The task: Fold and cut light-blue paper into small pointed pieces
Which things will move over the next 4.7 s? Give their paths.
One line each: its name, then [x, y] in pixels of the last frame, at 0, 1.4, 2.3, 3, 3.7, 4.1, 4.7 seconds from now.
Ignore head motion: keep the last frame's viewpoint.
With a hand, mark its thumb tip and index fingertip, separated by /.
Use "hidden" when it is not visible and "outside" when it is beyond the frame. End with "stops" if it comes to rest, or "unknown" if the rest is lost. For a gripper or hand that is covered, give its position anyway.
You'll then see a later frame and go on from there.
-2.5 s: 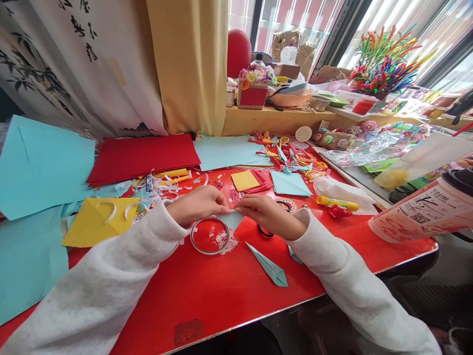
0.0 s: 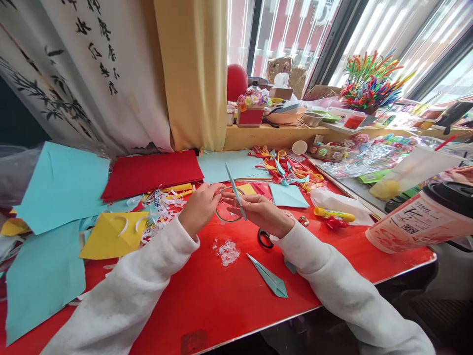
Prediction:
light-blue paper rolled into a thin stem: [236, 192] [234, 195] [231, 204] [220, 200] stops
thin white tape roll: [229, 207] [229, 223] [218, 234] [213, 227] stops
left hand: [222, 194]/[226, 189] [229, 204]/[227, 206] [222, 217]/[222, 188] [220, 213]/[229, 213] [216, 209]/[212, 207] [218, 209]/[214, 207] [220, 207]/[217, 207]
right hand: [239, 202]/[229, 202] [240, 209]/[240, 215] [233, 211]/[227, 217] [229, 205]/[228, 214] [226, 207]/[220, 211] stops

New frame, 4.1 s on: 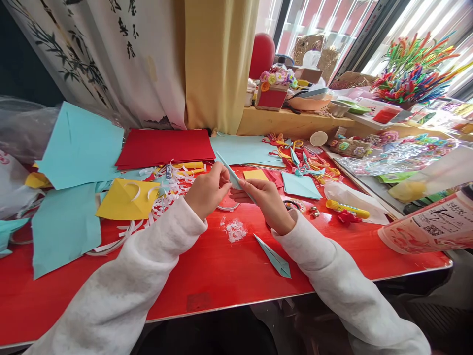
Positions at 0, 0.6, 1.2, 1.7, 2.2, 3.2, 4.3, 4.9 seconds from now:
light-blue paper rolled into a thin stem: [231, 175] [231, 174] [229, 178] [225, 178] [238, 174] [233, 173] [236, 192] [237, 202]
left hand: [231, 185]/[227, 181] [235, 181]/[231, 183] [235, 187]/[235, 192] [231, 186]/[232, 186] [234, 183]/[235, 179] [235, 184]/[237, 185] [219, 187]/[236, 177] [232, 199]/[235, 202]
right hand: [241, 180]/[233, 187] [245, 182]/[234, 187] [240, 187]/[238, 191] [239, 189]/[235, 191] [244, 182]/[240, 189] [245, 185]/[239, 190] [245, 193]/[248, 201] [241, 201]/[244, 210]

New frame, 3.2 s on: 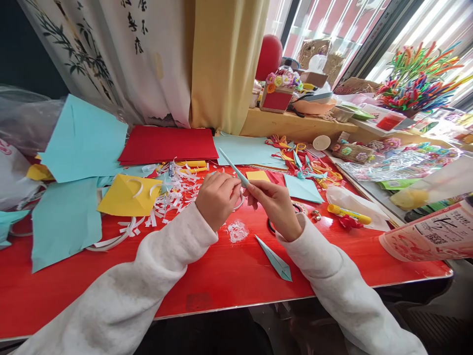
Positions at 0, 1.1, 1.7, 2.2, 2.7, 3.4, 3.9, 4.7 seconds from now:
light-blue paper rolled into a thin stem: [238, 174] [240, 192] [240, 203] [242, 201] [237, 203] [236, 206] [237, 191] [239, 201]
left hand: [240, 184]/[241, 186] [223, 187]/[240, 178] [235, 199]/[237, 203] [238, 201]/[237, 206] [236, 200]/[232, 205] [236, 209]/[232, 209] [248, 197]/[237, 193] [244, 194]/[235, 194]
right hand: [250, 186]/[243, 190] [249, 193]/[252, 202] [244, 201]/[247, 211] [243, 193]/[249, 211] [241, 204]/[239, 207] [241, 204]/[237, 203] [231, 213]/[228, 219] [236, 210]/[233, 222]

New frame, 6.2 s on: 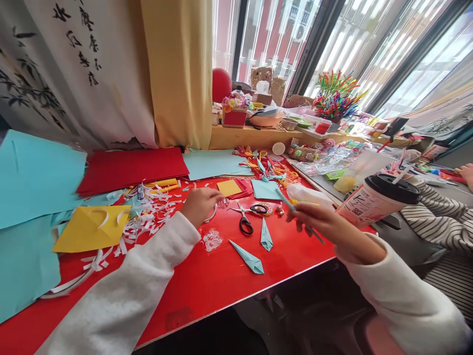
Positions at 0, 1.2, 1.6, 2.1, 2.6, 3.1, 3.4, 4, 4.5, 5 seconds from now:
light-blue paper rolled into a thin stem: [297, 213] [227, 187] [222, 192] [209, 204] [209, 208] [211, 210] [213, 219] [222, 217] [239, 194] [219, 203]
folded light-blue pointed paper piece: [266, 236] [206, 188] [201, 194] [190, 189] [193, 191] [193, 192] [191, 193] [200, 187] [228, 156] [200, 189]
folded light-blue pointed paper piece: [249, 259] [249, 259] [249, 259] [249, 259] [249, 259] [249, 259] [249, 259] [249, 259] [254, 261] [195, 198]
left hand: [228, 199]/[231, 198] [191, 189]/[189, 179] [200, 196]/[201, 198] [191, 192]/[190, 191] [195, 194]/[193, 192] [196, 195]/[194, 193] [202, 199]/[193, 194] [182, 185]/[197, 197] [253, 261]/[251, 253] [192, 195]/[192, 194]
right hand: [289, 214]/[284, 218] [213, 196]/[214, 195] [207, 201]/[211, 187] [204, 202]/[202, 213] [204, 202]/[203, 215] [205, 204]/[207, 215] [201, 208]/[201, 217] [209, 197]/[210, 198] [233, 176]/[232, 171] [209, 197]/[207, 201]

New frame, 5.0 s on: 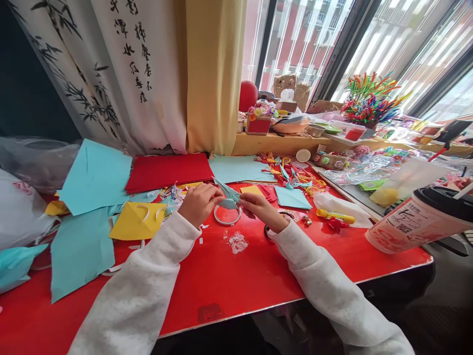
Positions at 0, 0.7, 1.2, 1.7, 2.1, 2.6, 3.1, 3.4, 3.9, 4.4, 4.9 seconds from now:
light-blue paper rolled into a thin stem: [248, 207] [248, 222] [250, 227] [251, 226] [251, 227] [249, 227] [248, 226] [245, 231] [248, 233] [250, 232] [234, 249]
folded light-blue pointed paper piece: [231, 192] [225, 203] [224, 205] [224, 204] [223, 205] [223, 204] [224, 194] [223, 196] [225, 199] [227, 202] [223, 199]
left hand: [223, 197]/[222, 196] [219, 191]/[221, 195] [221, 192]/[222, 196] [219, 192]/[221, 195] [219, 192]/[221, 196] [220, 192]/[222, 196] [222, 186]/[212, 174] [226, 191]/[217, 175] [229, 192]/[221, 192] [231, 195]/[226, 193] [233, 194]/[225, 201]
right hand: [239, 200]/[235, 204] [231, 210]/[226, 213] [230, 211]/[226, 216] [230, 211]/[225, 215] [231, 213]/[226, 215] [229, 209]/[227, 218] [231, 206]/[230, 213] [226, 209]/[223, 208] [228, 207]/[227, 213] [233, 205]/[229, 215] [233, 206]/[228, 214]

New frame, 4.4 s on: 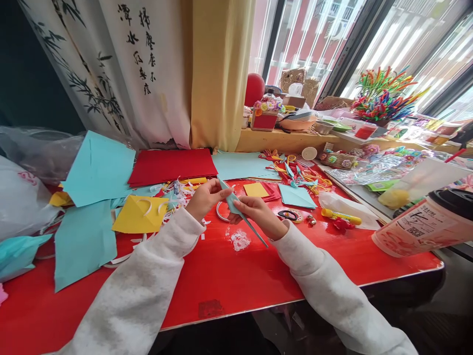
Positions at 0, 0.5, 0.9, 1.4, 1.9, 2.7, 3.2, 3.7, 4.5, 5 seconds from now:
light-blue paper rolled into a thin stem: [253, 230] [237, 247] [239, 235] [246, 232] [244, 239] [246, 247] [256, 237] [250, 241] [242, 227] [245, 217]
folded light-blue pointed paper piece: [231, 198] [226, 195] [231, 188] [233, 189] [225, 199] [227, 207] [229, 206] [224, 206] [220, 189] [230, 177]
folded light-blue pointed paper piece: [231, 201] [227, 198] [232, 190] [235, 191] [226, 202] [227, 209] [230, 208] [224, 208] [221, 191] [231, 179]
left hand: [234, 191]/[229, 189] [237, 190]/[229, 198] [240, 197]/[229, 203] [241, 202]/[232, 200] [236, 197]/[229, 196] [227, 189]/[227, 194] [224, 186]/[220, 193] [222, 185]/[212, 194] [233, 197]/[226, 204] [238, 200]/[237, 204]
right hand: [236, 201]/[232, 212] [236, 202]/[231, 211] [236, 204]/[233, 210] [234, 204]/[233, 211] [230, 214]/[231, 220] [231, 212]/[230, 215] [238, 203]/[227, 215] [230, 215]/[227, 218] [231, 213]/[230, 220] [237, 205]/[236, 211]

